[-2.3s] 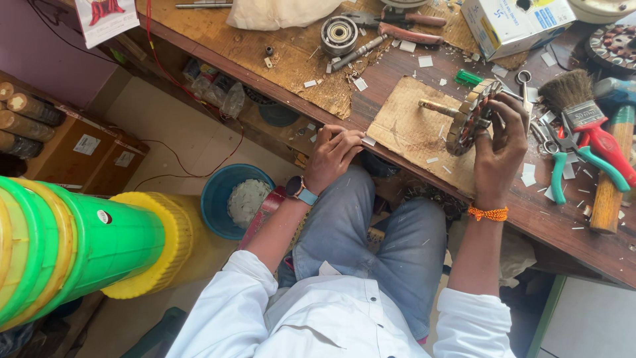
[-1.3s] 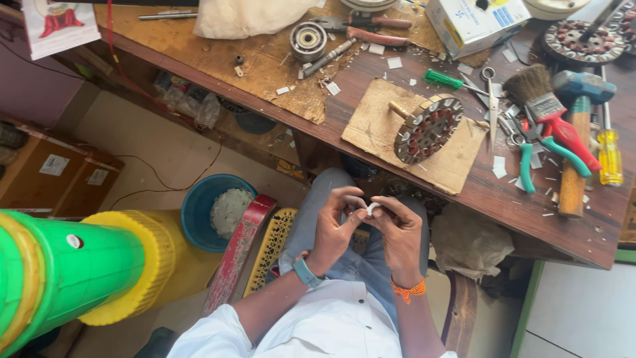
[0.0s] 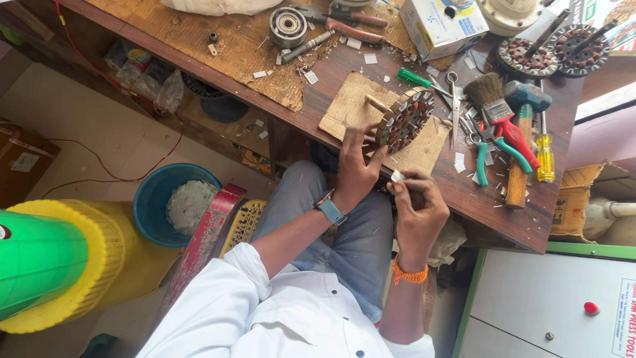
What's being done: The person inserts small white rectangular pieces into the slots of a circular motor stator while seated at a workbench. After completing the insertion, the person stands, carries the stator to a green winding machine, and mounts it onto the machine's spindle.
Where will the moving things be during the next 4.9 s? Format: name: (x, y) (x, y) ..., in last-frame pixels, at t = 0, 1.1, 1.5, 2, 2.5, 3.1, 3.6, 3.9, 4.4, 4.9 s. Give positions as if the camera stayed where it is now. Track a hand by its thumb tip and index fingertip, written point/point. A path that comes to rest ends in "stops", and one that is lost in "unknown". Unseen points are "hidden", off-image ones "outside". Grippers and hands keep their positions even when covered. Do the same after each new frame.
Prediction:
circular motor stator with shaft: (404, 120) (419, 108) (435, 93) (423, 108) (418, 111) (417, 112) (415, 113) stops
small white rectangular piece: (354, 43) (354, 43) (354, 43) (354, 43) (354, 43) hidden hidden hidden (338, 124) (370, 164)
left hand: (385, 147)/(377, 120) (413, 114)/(416, 75) (433, 91)/(419, 83) (398, 79)/(396, 69) (334, 74)/(333, 69) (317, 74)/(329, 72) (329, 75)/(331, 62) (325, 59)/(333, 56) (336, 123)/(340, 94) (364, 178)/(369, 155)
right hand: (397, 183)/(400, 183) (420, 101)/(423, 95) (462, 97)/(454, 100) (449, 91)/(451, 76) (442, 92)/(441, 81) (441, 91)/(440, 82) (439, 92)/(439, 84) (438, 94)/(436, 84) (443, 123)/(442, 118) (371, 167)/(377, 161)

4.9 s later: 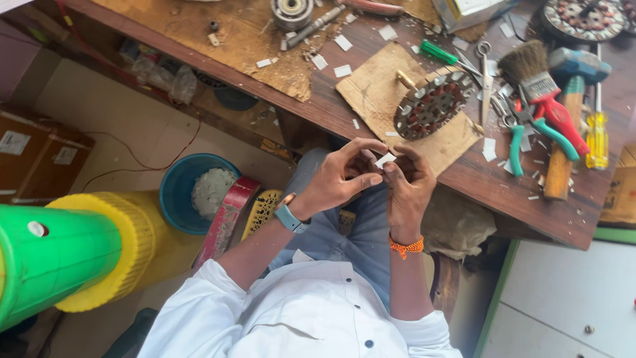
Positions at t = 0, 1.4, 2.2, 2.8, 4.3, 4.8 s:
circular motor stator with shaft: (433, 103) (430, 104) (424, 94) stops
small white rectangular piece: (385, 159) (455, 136) (432, 94) hidden hidden hidden
small white rectangular piece: (343, 71) (343, 71) (343, 71) (343, 71) (325, 100) (356, 197)
left hand: (378, 176)/(383, 150) (409, 133)/(394, 100) (414, 107)/(417, 62) (419, 98)/(420, 63) (318, 130)/(319, 107) (351, 194)/(353, 166)
right hand: (387, 160)/(394, 153) (460, 139)/(457, 144) (436, 95)/(437, 95) (427, 82)/(428, 77) (472, 91)/(464, 85) (359, 190)/(356, 183)

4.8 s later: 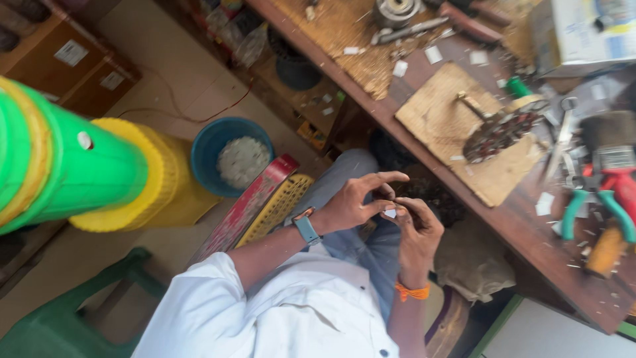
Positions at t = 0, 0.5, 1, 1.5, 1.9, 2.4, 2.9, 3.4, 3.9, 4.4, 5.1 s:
circular motor stator with shaft: (503, 129) (503, 129) (503, 129) (503, 129) (503, 129) (500, 130) (512, 122) (535, 110) (519, 121) (522, 118) (516, 126)
small white rectangular piece: (390, 212) (368, 235) (373, 230) (379, 225) (484, 232) (506, 119) hidden hidden hidden hidden hidden
left hand: (390, 208)/(401, 182) (370, 236)/(377, 222) (349, 225)/(346, 213) (380, 228)/(374, 230) (463, 166)/(461, 133) (479, 142)/(491, 106) (494, 135)/(511, 92) (542, 110)/(519, 104) (350, 90)/(344, 85) (327, 112)/(342, 93) (314, 120)/(326, 112)
right hand: (397, 206)/(396, 198) (375, 230)/(374, 216) (359, 217)/(363, 208) (378, 232)/(382, 230) (485, 236)/(483, 237) (508, 121)/(514, 115) (512, 117)/(523, 111) (551, 122)/(539, 126) (532, 116)/(572, 89) (538, 115)/(570, 93) (551, 119)/(572, 102)

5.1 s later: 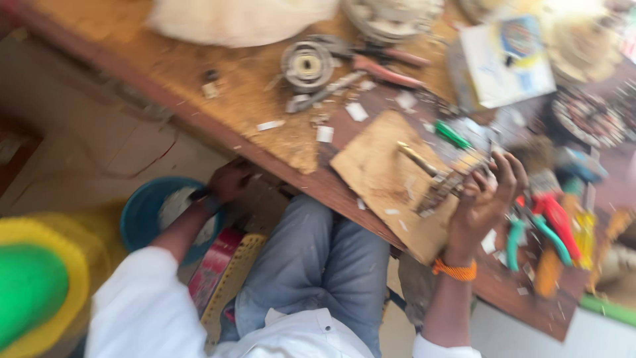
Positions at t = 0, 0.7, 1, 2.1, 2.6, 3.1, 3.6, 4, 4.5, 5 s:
circular motor stator with shaft: (452, 189) (420, 196) (420, 196) (420, 196) (438, 191) (427, 194) (428, 183) (430, 186) (438, 193) (443, 195)
small white rectangular piece: hidden (346, 276) (338, 302) (391, 303) (458, 219) (482, 200) (446, 200) hidden hidden hidden
left hand: (252, 175)/(263, 165) (343, 286)/(339, 280) (339, 319)/(345, 303) (387, 302)/(389, 299) (422, 203)/(411, 180) (419, 178)/(421, 157) (415, 193)/(414, 153) (427, 194)/(432, 144) (440, 191)/(436, 146) (455, 178)/(434, 155)
right hand: (483, 184)/(499, 156) (351, 276)/(352, 265) (346, 290)/(341, 279) (394, 310)/(395, 307) (453, 222)/(453, 224) (479, 207)/(478, 208) (446, 209)/(448, 211) (438, 177)/(441, 173) (435, 192)/(446, 180) (470, 183)/(468, 176)

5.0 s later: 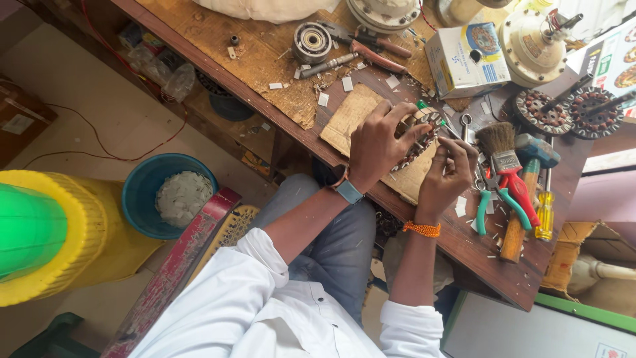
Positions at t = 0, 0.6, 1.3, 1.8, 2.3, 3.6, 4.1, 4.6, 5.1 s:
small white rectangular piece: (347, 84) (348, 82) (348, 177) (322, 219) hidden (403, 128) (410, 132) (416, 135) hidden
left hand: (427, 126)/(410, 110) (363, 86)/(355, 65) (347, 162)/(363, 136) (324, 228)/(334, 214) (322, 220)/(310, 217) (392, 151)/(400, 123) (398, 152)/(406, 117) (412, 147)/(411, 116) (416, 132)/(407, 119)
right hand: (442, 146)/(440, 139) (433, 149)/(433, 142) (383, 192)/(375, 189) (327, 217)/(324, 212) (321, 219)/(321, 212) (406, 133)/(408, 127) (416, 135)/(420, 135) (425, 139)/(429, 134) (455, 147)/(446, 149)

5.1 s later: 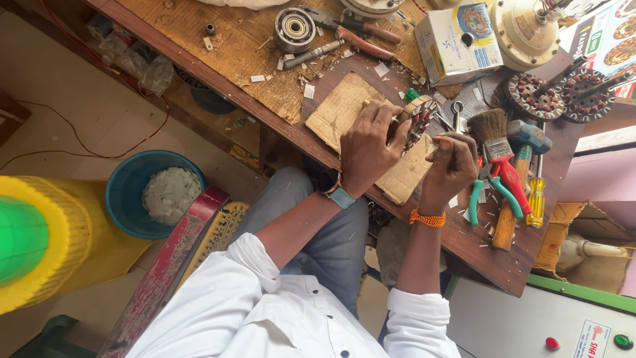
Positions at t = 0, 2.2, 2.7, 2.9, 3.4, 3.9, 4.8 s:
circular motor stator with shaft: (415, 121) (403, 127) stops
right hand: (446, 137)/(437, 140) (427, 127)/(421, 128) (425, 127)/(420, 129) (426, 129)/(420, 130) (427, 131)/(422, 133) (441, 134)/(432, 136) (386, 327)/(391, 327)

